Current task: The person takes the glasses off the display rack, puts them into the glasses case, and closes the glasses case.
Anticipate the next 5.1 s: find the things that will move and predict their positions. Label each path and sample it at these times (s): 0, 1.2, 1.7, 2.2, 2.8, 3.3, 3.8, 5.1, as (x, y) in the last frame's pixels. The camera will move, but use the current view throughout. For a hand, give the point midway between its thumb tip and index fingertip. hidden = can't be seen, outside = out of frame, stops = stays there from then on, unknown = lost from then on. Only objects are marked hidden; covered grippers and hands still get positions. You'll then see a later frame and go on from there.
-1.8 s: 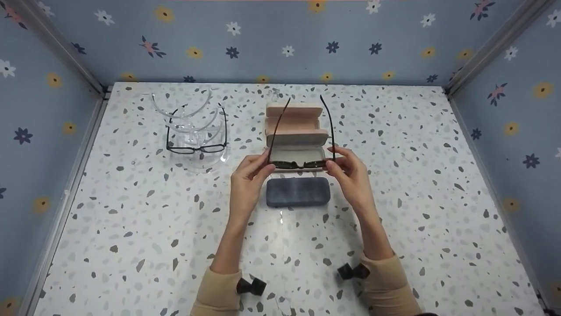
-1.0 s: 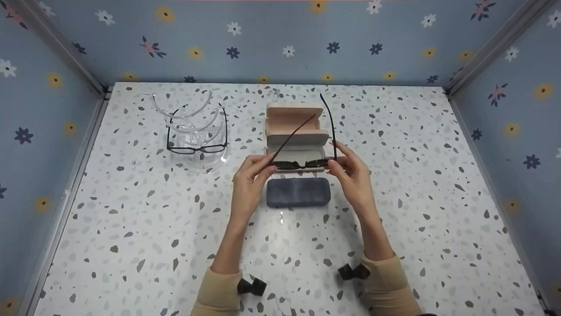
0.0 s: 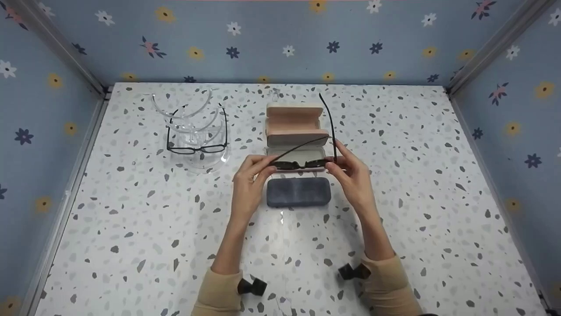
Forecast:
right hand: (324, 148) (323, 148) (321, 150) (319, 153) (319, 155) (318, 158) (317, 159) (312, 147)

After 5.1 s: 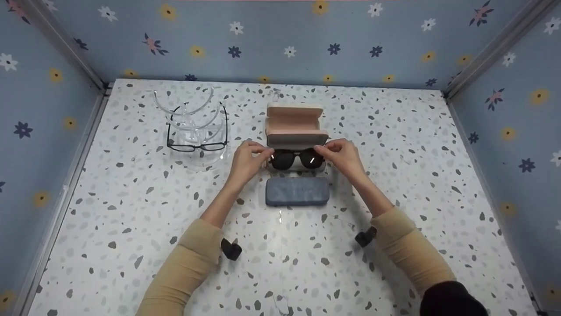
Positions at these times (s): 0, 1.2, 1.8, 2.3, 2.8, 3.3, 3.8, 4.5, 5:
left hand: (266, 148) (265, 146) (266, 147) (265, 148) (265, 147) (264, 146) (262, 138) stops
right hand: (312, 147) (312, 147) (313, 148) (313, 147) (314, 146) (316, 144) (317, 135) stops

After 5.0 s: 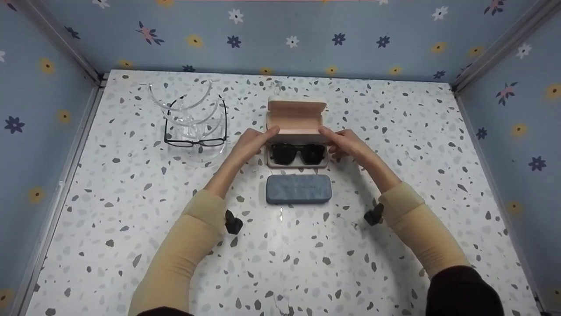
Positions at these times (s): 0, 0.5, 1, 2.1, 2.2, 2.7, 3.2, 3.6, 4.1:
left hand: (262, 133) (262, 137) (270, 136) (267, 142) (267, 142) (267, 147) stops
right hand: (317, 132) (316, 135) (315, 139) (312, 144) (312, 145) (313, 149) (312, 153) stops

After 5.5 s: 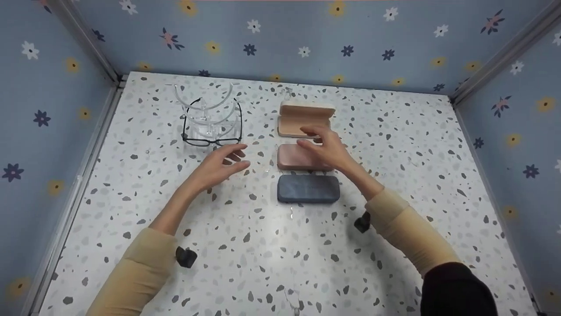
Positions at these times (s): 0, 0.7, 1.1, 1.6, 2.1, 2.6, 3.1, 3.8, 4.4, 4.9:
black-framed clear eyeglasses: (212, 141) (212, 141) (212, 141) (212, 141) (212, 142) (212, 143) (213, 149) (217, 169) (241, 177) (261, 174)
left hand: (241, 150) (186, 136) (167, 129) (174, 129) (182, 131) (179, 132) (178, 141) (185, 167) (209, 177) (233, 169)
right hand: (293, 131) (258, 128) (244, 126) (237, 128) (234, 131) (234, 133) (235, 136) (239, 149) (259, 153) (285, 156)

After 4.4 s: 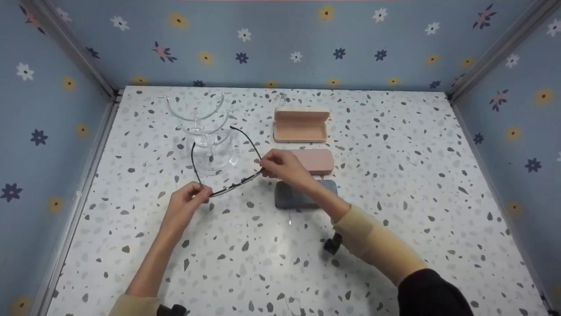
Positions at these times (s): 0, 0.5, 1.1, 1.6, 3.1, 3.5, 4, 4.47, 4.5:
black-framed clear eyeglasses: (237, 185) (258, 182) (285, 175) (302, 173) stops
left hand: (205, 188) (229, 178) (252, 163) (266, 159) (265, 154) (265, 155) (266, 156) (271, 158) (272, 158)
right hand: (254, 160) (281, 162) (307, 163) (322, 161) (326, 157) stops

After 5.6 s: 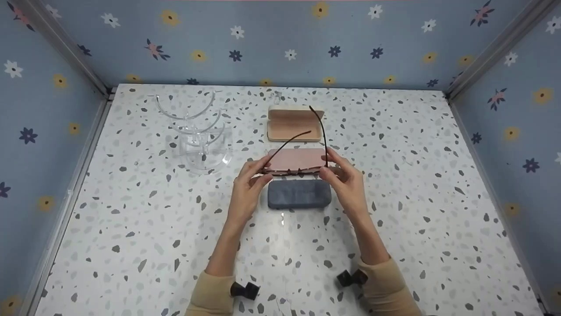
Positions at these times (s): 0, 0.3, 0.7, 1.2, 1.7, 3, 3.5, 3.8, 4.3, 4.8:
black-framed clear eyeglasses: (295, 171) (294, 171) (295, 172) (295, 173) (295, 174) (294, 176) (297, 164) (299, 153) (300, 136) (298, 130)
left hand: (266, 161) (266, 162) (268, 165) (269, 165) (269, 165) (265, 167) (266, 153) (268, 143) (268, 127) (269, 122)
right hand: (318, 155) (316, 156) (316, 156) (314, 158) (313, 160) (312, 165) (315, 154) (317, 142) (316, 127) (314, 122)

